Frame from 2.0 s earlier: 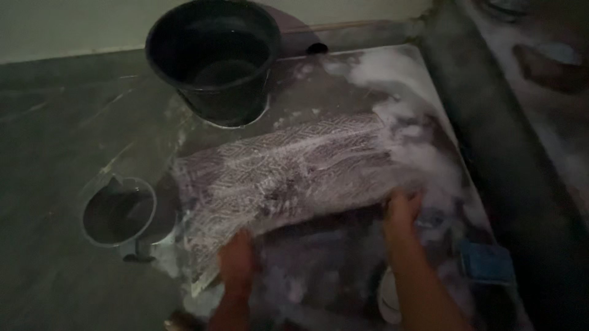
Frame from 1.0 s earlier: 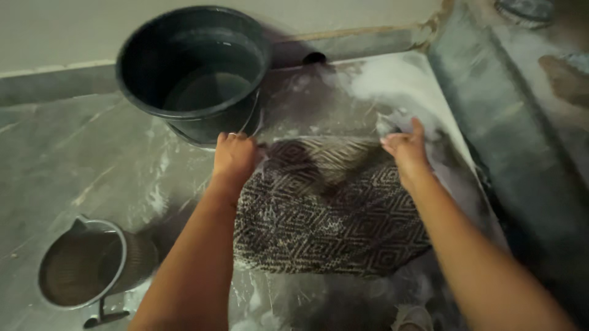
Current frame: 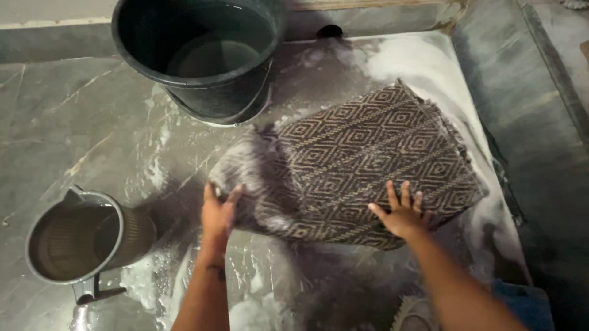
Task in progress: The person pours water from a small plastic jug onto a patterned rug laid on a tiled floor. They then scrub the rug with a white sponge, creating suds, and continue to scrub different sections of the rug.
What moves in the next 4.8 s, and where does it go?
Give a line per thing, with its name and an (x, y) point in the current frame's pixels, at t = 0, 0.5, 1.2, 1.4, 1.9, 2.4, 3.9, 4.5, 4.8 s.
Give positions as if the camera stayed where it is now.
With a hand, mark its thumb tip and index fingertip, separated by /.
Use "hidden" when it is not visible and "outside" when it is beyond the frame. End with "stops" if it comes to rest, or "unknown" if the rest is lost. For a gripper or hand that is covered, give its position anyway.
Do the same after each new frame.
brown diamond-patterned rug: (354, 173) (341, 178) (335, 202) (333, 205) (339, 202) (348, 198) (343, 188) (385, 224) (384, 240)
left hand: (240, 188)/(216, 180) (218, 193)/(199, 197) (232, 226)/(221, 209) (227, 249)/(213, 233) (230, 256)/(220, 251) (265, 266)/(241, 251) (229, 253)/(220, 257) (109, 180)/(122, 184) (96, 160)/(118, 152)
right hand: (370, 208)/(391, 184) (356, 225)/(391, 205) (329, 274)/(359, 233) (305, 296)/(328, 247) (293, 306)/(306, 255) (275, 328)/(296, 288) (425, 209)/(418, 201) (578, 166)/(585, 158) (569, 125)/(583, 107)

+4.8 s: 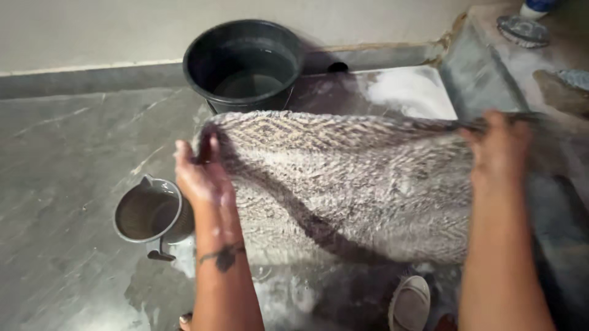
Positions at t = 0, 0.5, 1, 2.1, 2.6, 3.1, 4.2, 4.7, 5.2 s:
brown diamond-patterned rug: (350, 184) (340, 211) stops
small gray plastic jug: (153, 213) (153, 213) (153, 213) (238, 153) (277, 214) (304, 207) (324, 188) (316, 179) (319, 232)
left hand: (178, 143)/(190, 140) (256, 178)/(254, 177) (162, 231)/(142, 230) (202, 135)/(196, 149) (262, 189)/(255, 192) (313, 183)/(297, 187) (326, 155)/(307, 168) (294, 165)/(282, 175) (283, 210)/(290, 221)
right hand: (486, 117)/(497, 105) (385, 172)/(393, 163) (322, 274)/(334, 246) (332, 196)/(330, 200) (349, 196)/(343, 195) (367, 191)/(365, 188) (391, 170)/(382, 171) (355, 192)/(335, 171) (324, 231)/(335, 216)

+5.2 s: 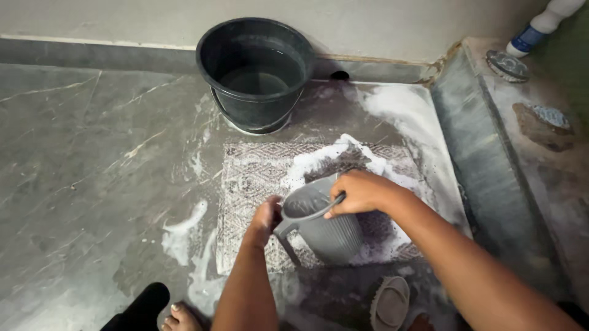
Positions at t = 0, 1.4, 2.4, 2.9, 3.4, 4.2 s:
small gray plastic jug: (322, 221) (338, 157) (251, 142) (237, 166) (238, 168) (272, 173)
left hand: (280, 200)/(286, 211) (265, 229)/(252, 209) (218, 153)/(237, 148) (190, 165)/(208, 179) (192, 170)/(211, 181) (249, 141)/(248, 162)
right hand: (330, 219)/(339, 207) (371, 116)/(357, 136) (283, 118)/(280, 136) (275, 91)/(278, 97) (251, 78)/(252, 90) (277, 163)/(273, 120)

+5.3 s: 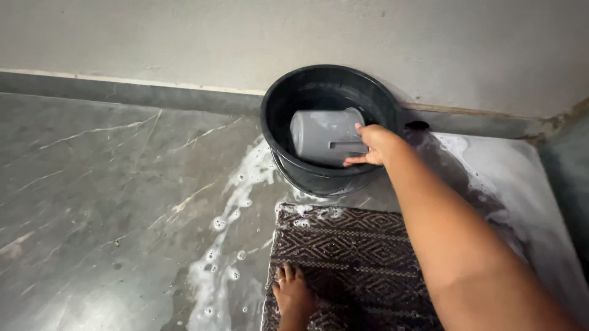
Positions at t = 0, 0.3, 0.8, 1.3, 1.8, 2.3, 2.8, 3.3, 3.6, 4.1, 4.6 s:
small gray plastic jug: (327, 137) (326, 138) (346, 108) (353, 306) (340, 318) (349, 313) outside outside outside outside outside
left hand: (311, 291)/(294, 263) (313, 296)/(293, 262) (306, 278)/(302, 268) (305, 263)/(312, 261) (297, 275)/(305, 275) (300, 292)/(304, 283) (286, 328)/(291, 321) (276, 324)/(279, 319) (318, 309)/(329, 316) outside/(366, 317) (367, 326)/(365, 307)
right hand: (357, 122)/(355, 133) (345, 127)/(348, 135) (365, 122)/(372, 117) (380, 325)/(379, 308) (351, 326)/(356, 314) outside/(370, 323) outside outside outside outside outside

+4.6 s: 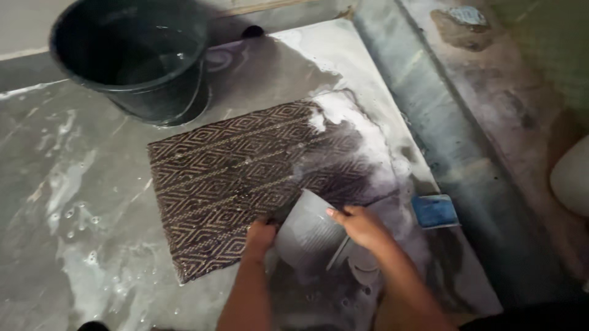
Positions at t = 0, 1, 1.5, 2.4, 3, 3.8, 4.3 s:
small gray plastic jug: (309, 232) (310, 212) (326, 161) (312, 145) (176, 109) (157, 61) (132, 60)
left hand: (275, 225)/(272, 214) (277, 229)/(271, 217) (269, 231)/(271, 224) (252, 241)/(247, 218) (251, 239)/(236, 218) (252, 242)/(237, 223) (246, 245)/(226, 226)
right hand: (329, 212)/(342, 218) (328, 188)/(340, 192) (335, 160)/(348, 160) (352, 138)/(340, 153) (197, 134)/(213, 130) (155, 80)/(171, 79) (160, 42)/(175, 55)

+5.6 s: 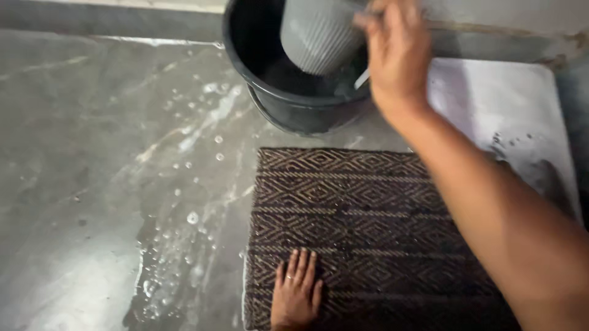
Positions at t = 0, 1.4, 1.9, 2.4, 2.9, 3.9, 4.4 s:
small gray plastic jug: (322, 32) (455, 284) (378, 319) (430, 316) outside outside outside
left hand: (322, 283)/(313, 254) (324, 286)/(326, 256) (322, 284)/(326, 256) (318, 279)/(322, 249) (325, 275)/(321, 260) (304, 273)/(306, 267) (287, 284)/(303, 273)
right hand: (368, 19)/(374, 15) (481, 305)/(491, 300) outside/(422, 322) outside outside outside outside

